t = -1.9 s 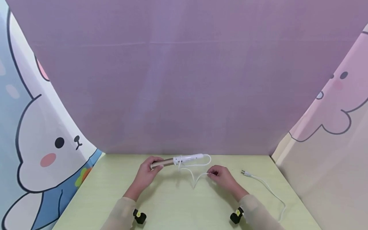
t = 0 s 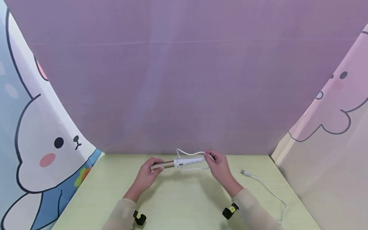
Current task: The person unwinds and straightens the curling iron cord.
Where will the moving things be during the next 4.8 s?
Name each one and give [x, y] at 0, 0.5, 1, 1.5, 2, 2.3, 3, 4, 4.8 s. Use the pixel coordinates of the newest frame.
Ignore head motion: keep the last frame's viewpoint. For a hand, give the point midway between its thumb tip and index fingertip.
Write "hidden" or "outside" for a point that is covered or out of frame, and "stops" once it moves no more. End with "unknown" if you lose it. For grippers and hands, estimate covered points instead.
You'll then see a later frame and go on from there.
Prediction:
white curling iron with gold barrel: [178, 164] [178, 164] [177, 164] [176, 164] [173, 162] [170, 163] [159, 167] [143, 170] [136, 171]
white power cord: [207, 154] [215, 148] [219, 149] [218, 156] [219, 163] [218, 164] [216, 166] stops
left hand: [162, 165] [162, 166] [161, 166] [160, 165] [158, 165] [155, 166] [145, 170] [129, 172] [121, 174]
right hand: [202, 155] [211, 149] [215, 150] [214, 158] [216, 163] [215, 165] [213, 167] stops

